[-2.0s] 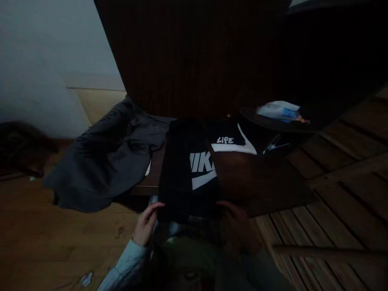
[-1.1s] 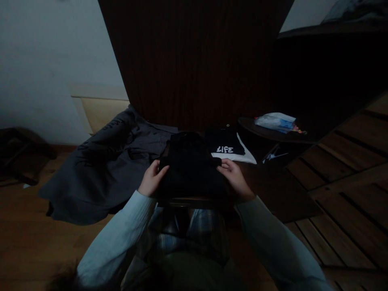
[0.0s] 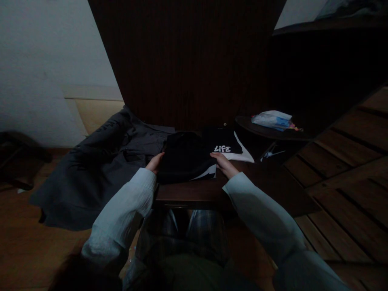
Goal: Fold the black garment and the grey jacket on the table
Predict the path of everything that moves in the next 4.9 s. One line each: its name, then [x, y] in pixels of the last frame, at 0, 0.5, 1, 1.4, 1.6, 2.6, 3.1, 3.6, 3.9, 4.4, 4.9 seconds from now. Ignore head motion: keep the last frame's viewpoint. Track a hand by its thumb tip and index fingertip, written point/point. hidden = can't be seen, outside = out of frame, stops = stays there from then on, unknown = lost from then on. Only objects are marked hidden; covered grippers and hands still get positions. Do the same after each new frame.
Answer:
black Nike T-shirt: [187, 158] [188, 161] [188, 163] [188, 165] [188, 167] [186, 164] [185, 163] [185, 167] [187, 180] [190, 184] [189, 179]
left hand: [168, 152]/[169, 156] [164, 159]/[161, 157] [165, 178]/[161, 167] [165, 178]/[165, 171] [164, 180]/[163, 171] [165, 162]/[167, 153] [180, 169]/[180, 161] [182, 181]/[177, 168] [168, 191]/[173, 184] [168, 159]/[179, 153] [168, 146]/[172, 143]
right hand: [209, 152]/[212, 156] [214, 155]/[211, 160] [209, 172]/[211, 176] [211, 177]/[215, 180] [210, 175]/[214, 179] [203, 160]/[202, 154] [192, 167]/[189, 157] [186, 180]/[188, 168] [209, 189]/[201, 182] [206, 162]/[197, 161] [207, 146]/[201, 147]

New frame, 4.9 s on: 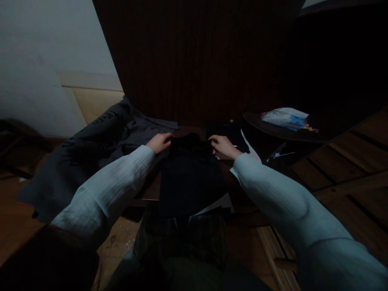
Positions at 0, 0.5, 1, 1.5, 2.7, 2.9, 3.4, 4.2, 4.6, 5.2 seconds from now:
black Nike T-shirt: [191, 178] [191, 169] [189, 161] [188, 169] [190, 172] [189, 171] [191, 174] [189, 174] [188, 173] [191, 169]
left hand: [170, 142]/[174, 139] [166, 119]/[169, 115] [160, 134]/[162, 129] [167, 187]/[171, 182] [177, 198]/[180, 192] [182, 206]/[182, 194] [184, 217]/[194, 211] [159, 177]/[161, 166] [156, 180]/[161, 167] [197, 201]/[188, 193]
right hand: [211, 144]/[205, 144] [206, 126]/[209, 121] [218, 137]/[218, 135] [220, 174]/[214, 172] [221, 180]/[218, 176] [222, 185]/[217, 181] [226, 176]/[225, 170] [214, 166]/[218, 172] [214, 163]/[218, 164] [211, 163]/[210, 152]

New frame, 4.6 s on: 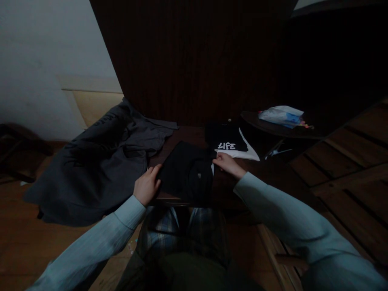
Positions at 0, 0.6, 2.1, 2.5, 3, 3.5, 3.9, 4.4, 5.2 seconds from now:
black Nike T-shirt: [189, 171] [191, 167] [187, 161] [189, 161] [187, 163] [187, 168] [187, 162] [193, 166] [194, 169]
left hand: [157, 179]/[162, 166] [197, 198]/[188, 191] [172, 179]/[176, 173] [169, 180]/[175, 169] [178, 189]/[174, 176] [175, 196]/[177, 189] [190, 172]/[186, 179] [193, 168]/[200, 180] [176, 164]/[172, 155]
right hand: [213, 161]/[217, 162] [210, 161]/[210, 150] [212, 172]/[214, 175] [216, 168]/[218, 172] [215, 171]/[218, 171] [217, 168]/[217, 168] [222, 163]/[219, 176] [223, 161]/[217, 169] [211, 164]/[210, 160]

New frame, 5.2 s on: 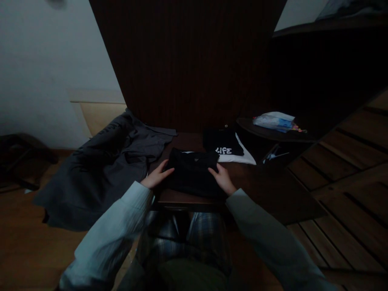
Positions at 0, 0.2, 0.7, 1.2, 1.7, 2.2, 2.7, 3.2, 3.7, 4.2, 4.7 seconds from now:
left hand: [174, 169]/[171, 160] [178, 158]/[174, 151] [177, 167]/[177, 153] [175, 171]/[180, 169] [172, 168]/[171, 153] [169, 155]/[169, 154] [169, 155]/[168, 153] [169, 153]/[170, 151] [169, 152]/[166, 148] [171, 158]/[171, 147] [169, 156]/[167, 148]
right hand: [208, 168]/[207, 165] [209, 168]/[207, 166] [208, 168]/[210, 158] [210, 167]/[216, 155] [208, 170]/[208, 160] [213, 160]/[213, 158] [212, 155]/[209, 156] [218, 151]/[219, 151] [217, 151]/[219, 149] [215, 158]/[216, 155] [215, 156]/[211, 154]

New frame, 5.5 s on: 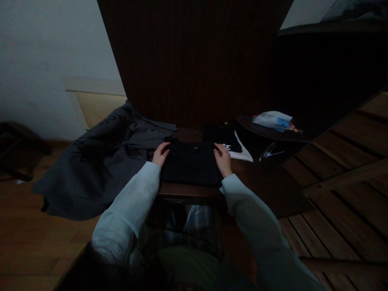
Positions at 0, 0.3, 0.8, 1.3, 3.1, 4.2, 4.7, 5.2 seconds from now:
black Nike T-shirt: [191, 162] [191, 162] [191, 162] [190, 166] [184, 187] [204, 171] [226, 129] [219, 137]
left hand: [169, 150]/[171, 144] [174, 154]/[172, 144] [175, 155]/[173, 145] [167, 167]/[161, 154] [151, 181]/[159, 187] unknown
right hand: [215, 150]/[213, 144] [212, 152]/[210, 145] [211, 154]/[211, 147] [216, 170]/[221, 162] [216, 191]/[213, 190] [232, 163]/[227, 160] [251, 117]/[249, 118] [217, 138]/[220, 132]

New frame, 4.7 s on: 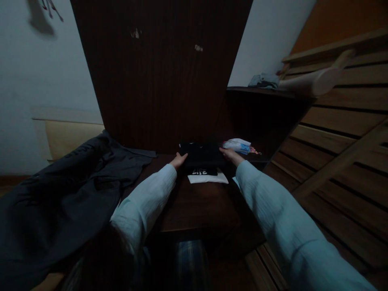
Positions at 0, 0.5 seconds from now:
black Nike T-shirt: [201, 155] [196, 162]
left hand: [187, 153]/[181, 150] [174, 173]/[169, 163]
right hand: [220, 144]/[219, 146] [195, 163]/[197, 157]

